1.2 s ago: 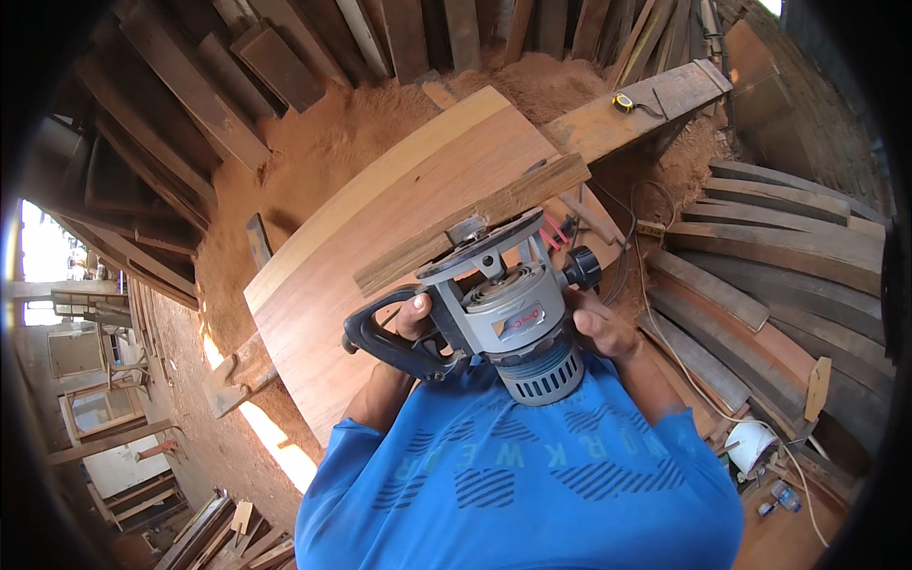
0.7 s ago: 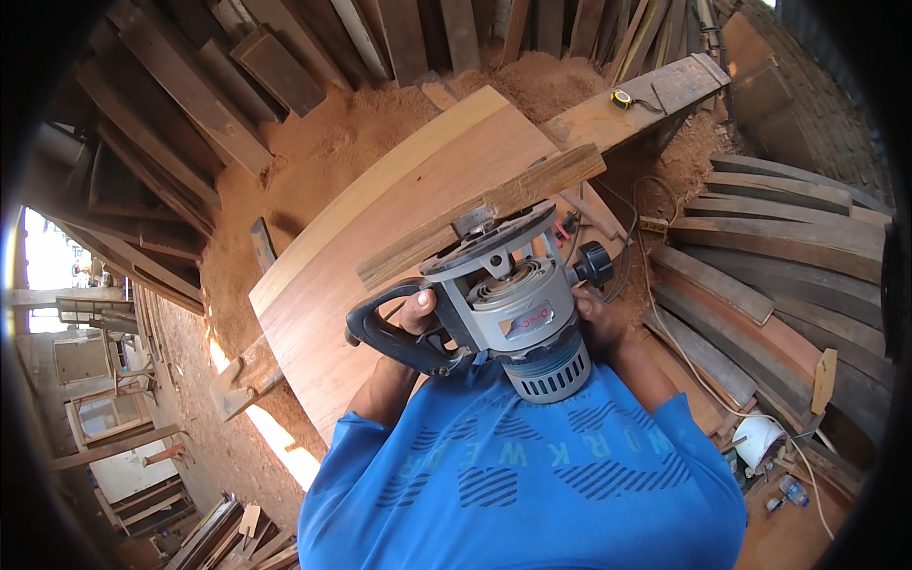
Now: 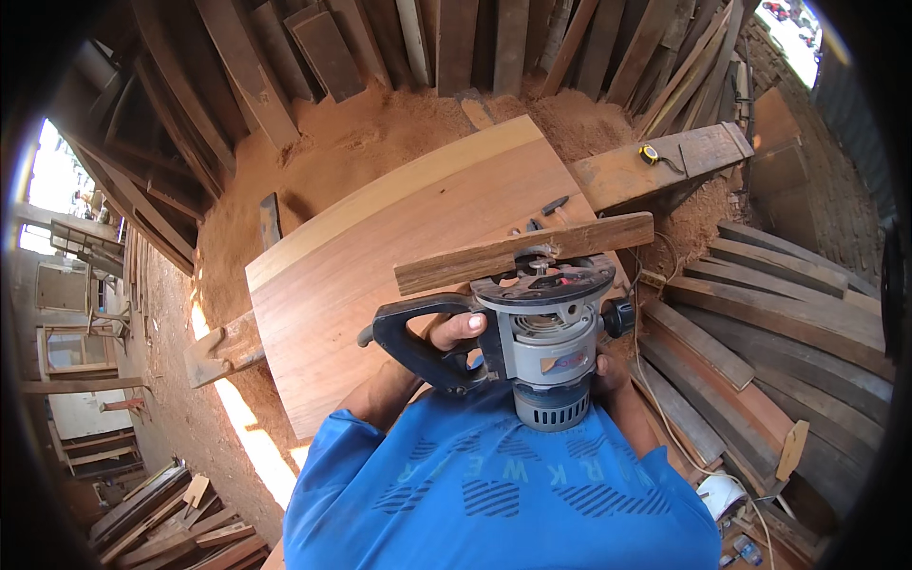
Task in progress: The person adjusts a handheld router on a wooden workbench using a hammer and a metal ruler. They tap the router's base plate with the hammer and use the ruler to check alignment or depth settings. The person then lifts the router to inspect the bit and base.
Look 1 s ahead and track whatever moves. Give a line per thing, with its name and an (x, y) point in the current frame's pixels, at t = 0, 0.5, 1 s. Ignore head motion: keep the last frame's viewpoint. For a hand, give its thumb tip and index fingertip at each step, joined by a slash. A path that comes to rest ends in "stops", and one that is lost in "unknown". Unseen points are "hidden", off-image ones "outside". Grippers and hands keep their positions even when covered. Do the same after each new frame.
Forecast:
right hand: (599, 362)/(555, 333) (600, 355)/(562, 323) (573, 405)/(552, 331)

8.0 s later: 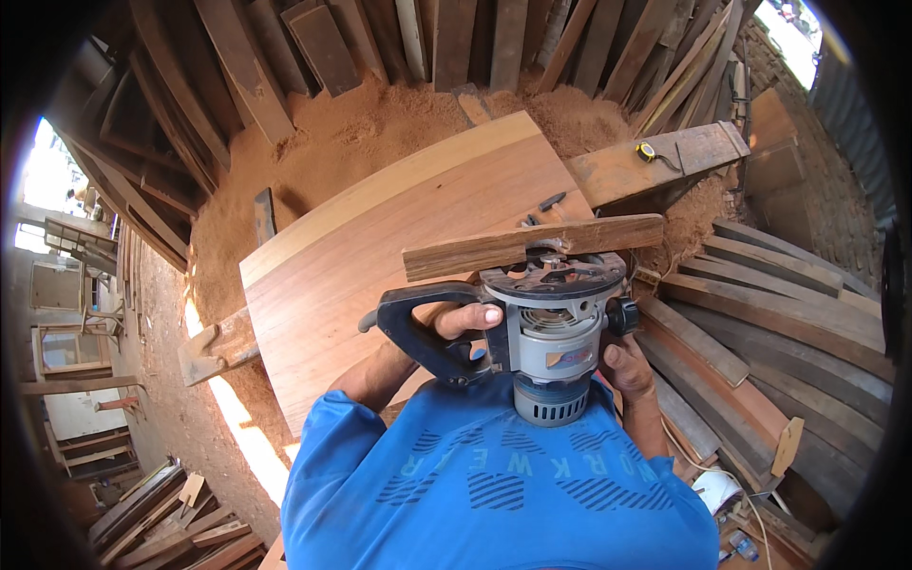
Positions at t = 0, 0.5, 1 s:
right hand: (611, 353)/(588, 307) (661, 319)/(649, 282) (624, 263)/(597, 248)

